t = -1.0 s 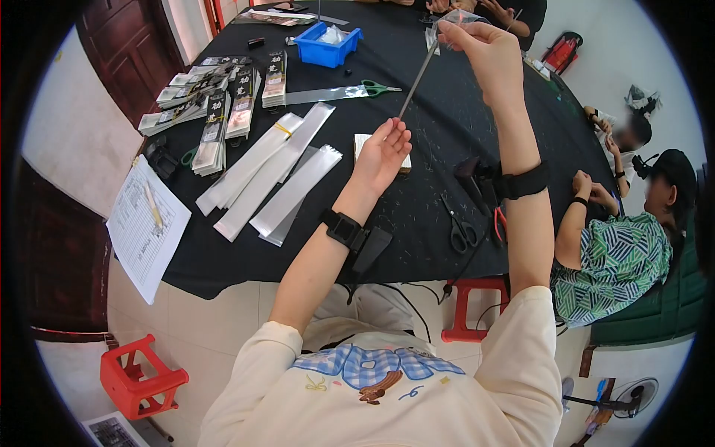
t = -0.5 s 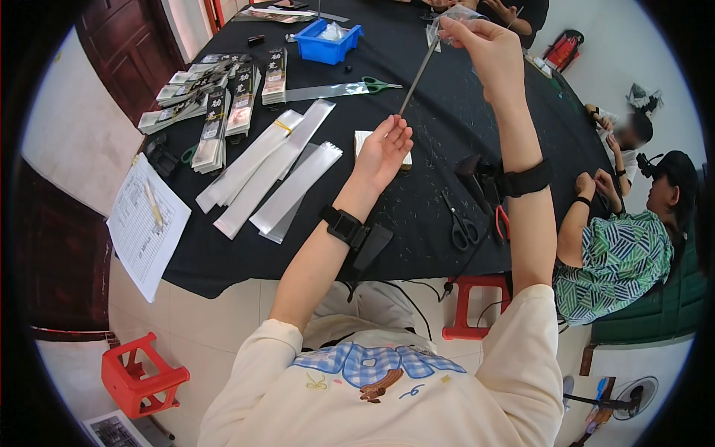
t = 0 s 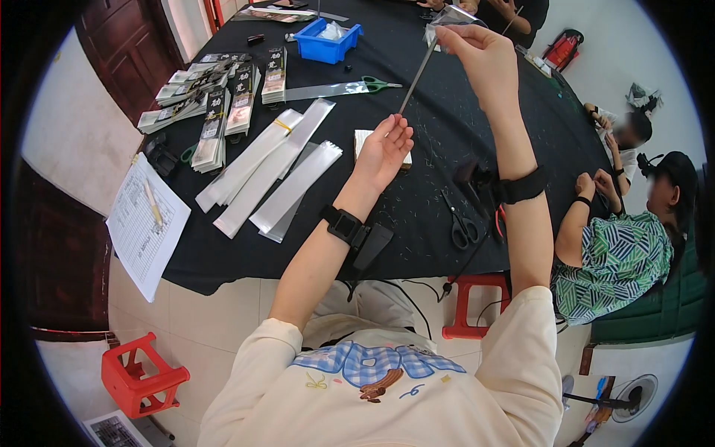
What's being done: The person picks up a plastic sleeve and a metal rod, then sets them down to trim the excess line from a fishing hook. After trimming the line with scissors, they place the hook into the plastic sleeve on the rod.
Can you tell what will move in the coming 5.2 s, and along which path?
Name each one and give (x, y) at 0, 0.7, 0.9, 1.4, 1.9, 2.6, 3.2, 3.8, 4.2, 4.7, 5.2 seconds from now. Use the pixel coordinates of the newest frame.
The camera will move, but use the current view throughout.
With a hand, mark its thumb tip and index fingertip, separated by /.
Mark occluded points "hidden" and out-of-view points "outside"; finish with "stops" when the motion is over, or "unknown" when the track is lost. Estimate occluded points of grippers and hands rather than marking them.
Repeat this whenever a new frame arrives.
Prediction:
clear plastic sleeve: (450, 18) (447, 28) (445, 31) (445, 34) (429, 56) (419, 66) (421, 80) (420, 76) (423, 70) (558, 44) (340, 223)
left hand: (390, 116)/(397, 118) (390, 117)/(396, 118) (390, 118)/(396, 118) (393, 121)/(398, 119) (395, 120)/(404, 117) (391, 102)/(391, 97) (443, 38)/(445, 34) (446, 35)/(444, 35) (454, 27)/(451, 26) unknown
right hand: (440, 32)/(442, 31) (435, 44)/(440, 42) (434, 47)/(441, 44) (427, 56)/(435, 53) (406, 99)/(411, 94) (399, 119)/(402, 114) (402, 122)/(404, 119) (405, 122)/(404, 116) (404, 120)/(408, 110) (495, 126)/(504, 106) (338, 203)/(336, 199)

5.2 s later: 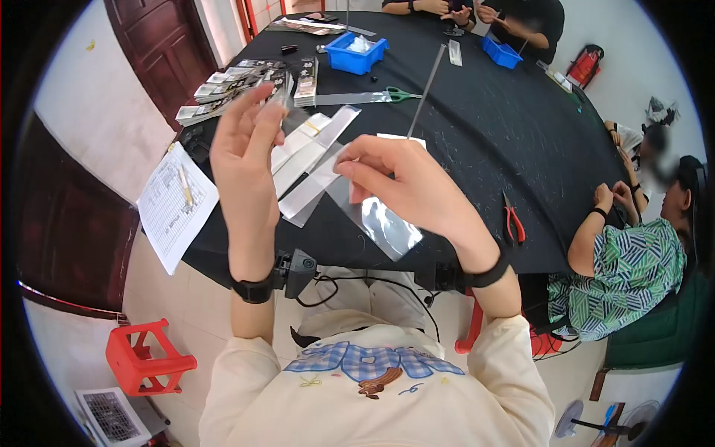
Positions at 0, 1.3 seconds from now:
clear plastic sleeve: (350, 188) (360, 67)
left hand: (272, 107)/(275, 92) (267, 160)/(266, 148)
right hand: (349, 170)/(349, 170) (344, 82)/(345, 80)

